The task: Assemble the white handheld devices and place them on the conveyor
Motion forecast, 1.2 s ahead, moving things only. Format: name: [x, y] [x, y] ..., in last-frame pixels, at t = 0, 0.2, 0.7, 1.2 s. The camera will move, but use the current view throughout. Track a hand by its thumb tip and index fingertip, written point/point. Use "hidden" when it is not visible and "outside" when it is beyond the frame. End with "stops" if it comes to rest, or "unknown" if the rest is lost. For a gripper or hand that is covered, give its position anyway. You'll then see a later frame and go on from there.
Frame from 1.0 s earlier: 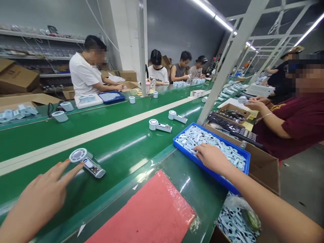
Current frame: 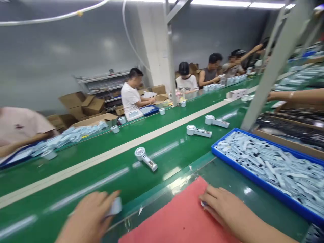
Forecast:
white handheld fan: [112, 207] [166, 224] [176, 237] [178, 241]
pale blue handle cover: [204, 203] [201, 206] [183, 230] [181, 235]
left hand: [120, 216]/[132, 200] [180, 231]/[187, 209] outside/[178, 231] [177, 240]/[182, 242]
right hand: [207, 204]/[201, 205] [209, 207]/[201, 206] [194, 228]/[187, 230] [188, 232]/[186, 239]

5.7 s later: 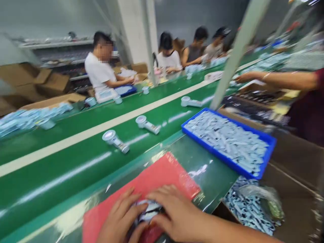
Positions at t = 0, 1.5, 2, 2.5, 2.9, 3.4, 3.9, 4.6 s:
white handheld fan: [147, 211] [91, 154] [91, 154] [91, 154] [102, 148] [107, 147] [110, 145] [112, 144]
left hand: [143, 226]/[148, 212] [105, 186]/[119, 176] outside/[124, 228] [85, 201]/[94, 187] [95, 153]/[102, 146] [96, 154]/[102, 149] [99, 154]/[105, 153] [100, 154]/[108, 145]

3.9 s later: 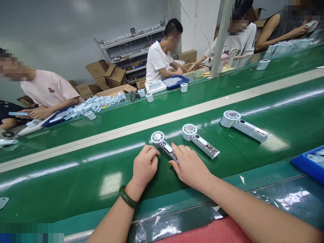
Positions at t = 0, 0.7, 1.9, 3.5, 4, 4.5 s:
white handheld fan: [165, 146] [167, 146] [170, 145] [198, 133] stops
left hand: [153, 155]/[159, 155] [154, 155]/[163, 147] [156, 155]/[164, 152] unknown

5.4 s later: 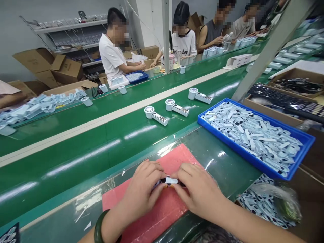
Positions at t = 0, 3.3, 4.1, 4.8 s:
white handheld fan: [166, 182] [194, 112] stops
pale blue handle cover: hidden [259, 146] [220, 167] [222, 166]
left hand: [165, 184]/[168, 181] [222, 164]/[224, 153] [223, 171]/[218, 167] [227, 169]/[221, 167]
right hand: [176, 182]/[174, 184] [265, 144]/[257, 140] [257, 163]/[246, 155] [255, 141]/[254, 134]

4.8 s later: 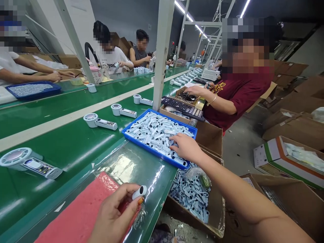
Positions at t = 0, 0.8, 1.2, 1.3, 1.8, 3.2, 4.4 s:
pale blue handle cover: [139, 193] [139, 194] [139, 193] [139, 193] [118, 182] [88, 208] [87, 209]
pale blue handle cover: hidden hidden [170, 138] [167, 141] [143, 167] [114, 199] [114, 199]
right hand: [171, 147]/[170, 141] [171, 137]/[169, 132] [173, 139]/[172, 137] [172, 142]/[170, 139] [149, 171]/[147, 167] [153, 137]/[152, 137] [147, 143]/[142, 135]

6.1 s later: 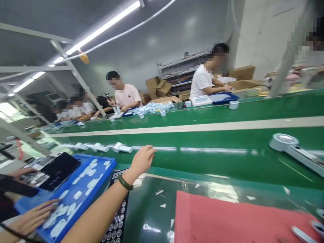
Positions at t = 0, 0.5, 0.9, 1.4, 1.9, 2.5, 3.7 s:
white handheld fan: [123, 148] [125, 144] [176, 170] outside [253, 242] outside [206, 147]
pale blue handle cover: hidden hidden hidden [274, 235] [243, 236] outside hidden
left hand: [153, 155]/[156, 152] [139, 145]/[136, 140] [170, 173]/[177, 165] outside/[232, 219] [238, 235]/[246, 238] outside [191, 147]/[205, 144]

